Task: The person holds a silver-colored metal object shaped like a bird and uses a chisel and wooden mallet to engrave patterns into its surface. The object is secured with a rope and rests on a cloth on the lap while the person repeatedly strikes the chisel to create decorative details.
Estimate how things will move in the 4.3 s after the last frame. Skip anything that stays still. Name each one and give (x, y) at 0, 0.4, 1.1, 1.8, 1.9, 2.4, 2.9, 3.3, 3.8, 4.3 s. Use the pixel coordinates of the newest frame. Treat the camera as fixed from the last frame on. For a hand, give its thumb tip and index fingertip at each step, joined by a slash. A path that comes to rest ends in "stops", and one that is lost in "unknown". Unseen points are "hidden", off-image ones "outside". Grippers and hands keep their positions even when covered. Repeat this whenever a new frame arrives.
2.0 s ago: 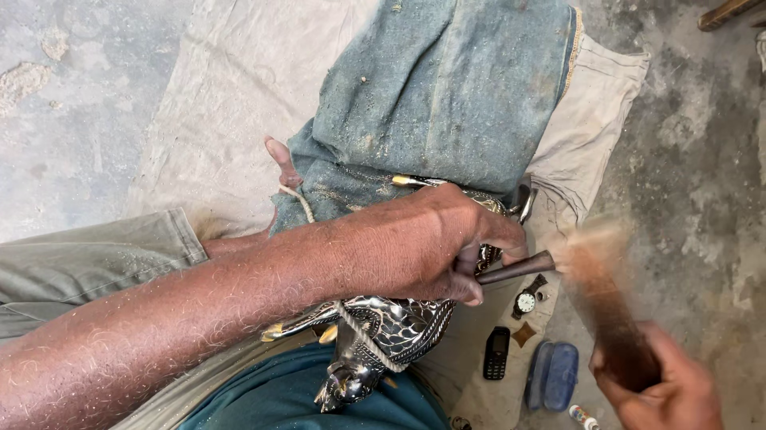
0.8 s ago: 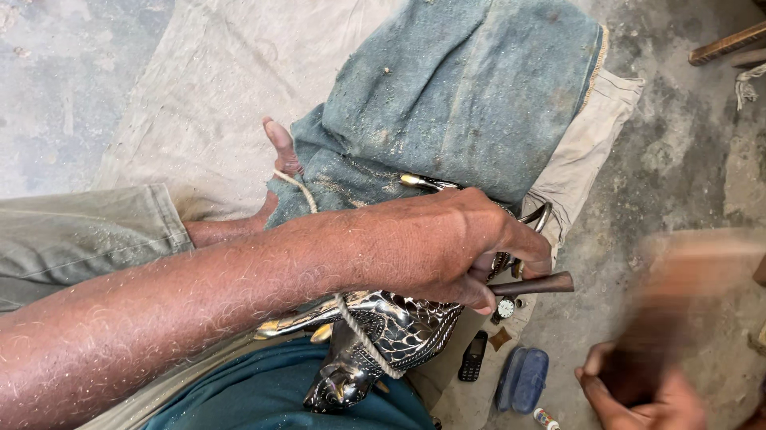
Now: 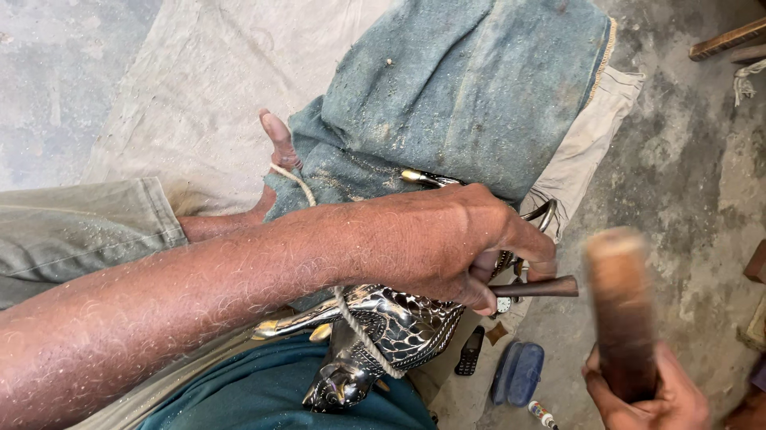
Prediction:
dark metal chisel: (531, 289) (503, 280) (441, 262) (464, 314) (460, 321) (411, 209) (395, 216) (405, 214) (383, 196) (394, 197)
wooden stick mallet: (622, 317) (603, 321) (661, 352) (615, 404) (624, 370) (613, 303) (667, 242) (610, 141) (650, 313) (672, 159)
left hand: (494, 322)/(547, 280) (467, 303)/(522, 263) (410, 305)/(460, 236) (409, 331)/(463, 317) (417, 345)/(473, 330) (400, 258)/(402, 218) (390, 259)/(393, 208) (392, 263)/(400, 209) (370, 237)/(391, 184) (380, 245)/(402, 177)
right hand: (593, 374)/(609, 357) (576, 368)/(596, 342) (598, 354)/(636, 324) (525, 365)/(564, 357) (508, 371)/(544, 350) (530, 339)/(557, 318) (606, 232)/(638, 203) (574, 241)/(590, 199) (657, 259)/(698, 240) (608, 248)/(639, 212)

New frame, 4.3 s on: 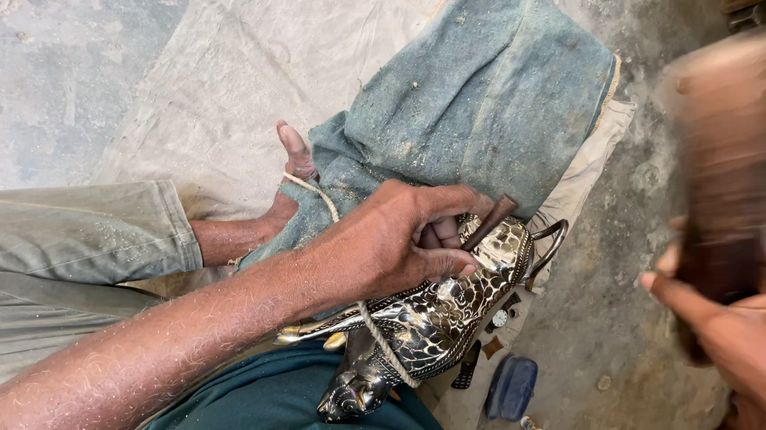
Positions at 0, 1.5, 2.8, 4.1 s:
dark metal chisel: (486, 227) (510, 239) (490, 234) (519, 328)
wooden stick mallet: (722, 197) (737, 356) (618, 238) (615, 417)
left hand: (474, 273)/(491, 208) (481, 278)/(535, 227) (475, 268)/(501, 213) (473, 341)/(537, 330)
right hand: (656, 277)/(688, 244) (694, 330)/(716, 302) (638, 303)/(657, 255) (519, 402)/(544, 408)

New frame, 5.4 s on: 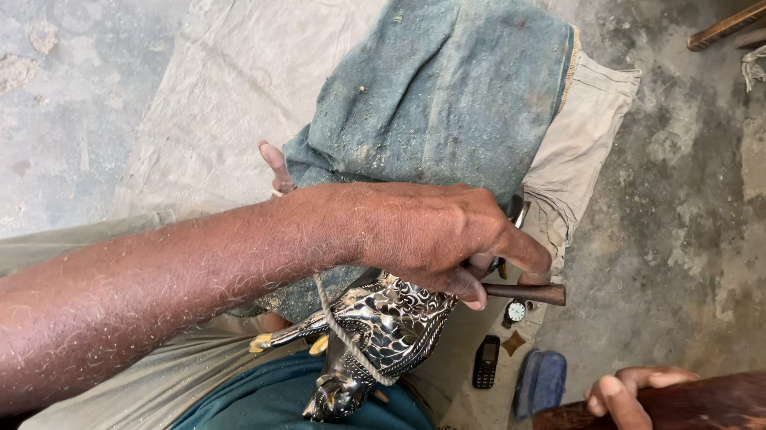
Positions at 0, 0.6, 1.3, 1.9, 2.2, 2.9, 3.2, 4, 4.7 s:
dark metal chisel: (519, 291) (523, 284) (522, 276) (520, 271) (520, 266) (523, 268) (527, 275) (469, 243) (469, 249)
wooden stick mallet: (682, 407) (685, 396) (607, 326) (609, 323) (652, 313) (668, 315) (703, 414) (674, 332) (583, 231)
left hand: (484, 318)/(556, 275) (488, 311)/(561, 271) (481, 302)/(547, 259) (480, 301)/(550, 245) (481, 297)/(551, 239) (487, 297)/(540, 250) (496, 310)/(546, 268) (468, 287)/(449, 253) (465, 290)/(462, 247)
right hand: (592, 369)/(615, 377) (598, 363)/(607, 374) (594, 373)/(611, 359) (601, 371)/(619, 356) (613, 373)/(628, 361) (613, 373)/(631, 352) (659, 373)/(707, 328) (611, 332)/(643, 294) (624, 283)/(609, 233)

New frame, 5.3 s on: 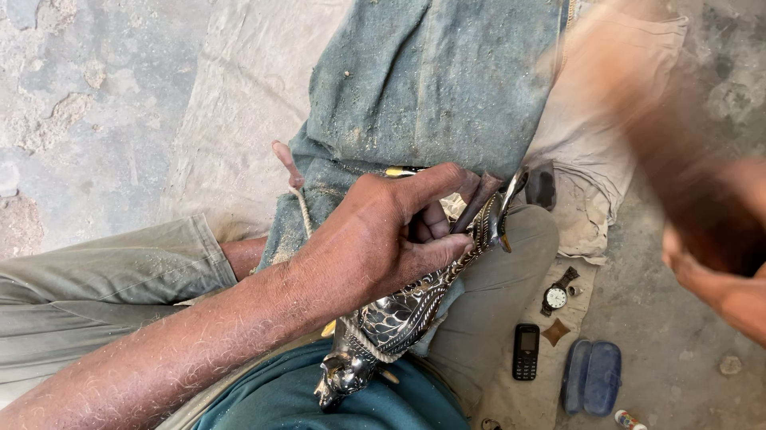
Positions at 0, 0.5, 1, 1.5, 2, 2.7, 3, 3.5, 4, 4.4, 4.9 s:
dark metal chisel: (474, 208) (477, 212) (479, 214) (475, 211) (493, 224) (509, 219) (504, 211) (512, 219) (499, 233) (507, 238) (377, 202)
wooden stick mallet: (676, 155) (617, 207) (671, 174) (731, 177) (627, 223) (717, 276) (732, 236) (720, 201) (712, 274) (699, 305) (560, 291)
left hand: (464, 249)/(469, 197) (467, 252)/(478, 195) (466, 254)/(486, 196) (467, 254)/(471, 208) (474, 269)/(495, 208) (495, 261)/(508, 202) (486, 250)/(501, 196) (486, 256)/(515, 197) (479, 273)/(499, 211) (473, 277)/(511, 211) (392, 215)/(392, 172)
right hand: (658, 251)/(640, 204) (654, 263)/(649, 220) (668, 276)/(661, 220) (673, 276)/(693, 254) (660, 279)/(676, 238) (652, 299)/(692, 248) (655, 265)/(702, 229) (655, 283)/(671, 253) (647, 279)/(697, 238) (688, 271)/(758, 242) (518, 305)/(536, 277)

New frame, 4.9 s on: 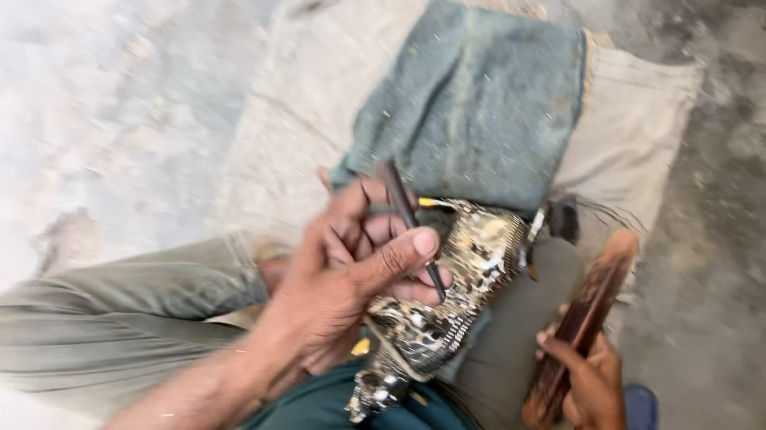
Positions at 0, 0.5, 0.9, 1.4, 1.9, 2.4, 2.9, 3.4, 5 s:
dark metal chisel: (413, 229) (365, 280) (367, 298) (400, 271) (434, 243) (481, 215) (467, 213) (465, 217) (468, 193)
wooden stick mallet: (583, 325) (549, 331) (557, 346) (546, 349) (547, 339) (701, 270) (595, 95) (586, 93) (690, 173)
left hand: (427, 241)/(426, 204) (345, 270)/(373, 253) (352, 291)/(380, 273) outside (436, 272)/(435, 251) (483, 242)/(480, 223) (480, 233)/(465, 221) (479, 239)/(458, 226) (477, 245)/(468, 222)
right hand: (540, 337)/(558, 309) (514, 339)/(528, 329) (521, 354)/(542, 338) (512, 350)/(529, 341) (515, 344)/(531, 331) (623, 308)/(644, 246) (635, 145)/(617, 142) (636, 181)/(604, 143) (719, 250)/(723, 190)

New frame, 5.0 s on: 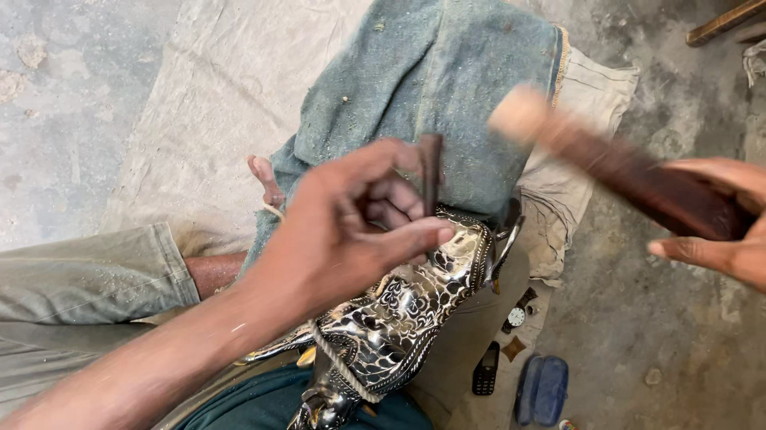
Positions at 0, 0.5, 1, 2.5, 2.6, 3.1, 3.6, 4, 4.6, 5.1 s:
dark metal chisel: (430, 193) (404, 230) (377, 270) (492, 246) (492, 245) (489, 246) (492, 250) (491, 253) (491, 257) (492, 259)
wooden stick mallet: (628, 173) (568, 314) hidden (642, 274) (697, 274) (635, 291) (674, 299) (678, 317) (732, 315) (749, 326)
right hand: (645, 247)/(654, 191) (476, 403)/(471, 344) unknown

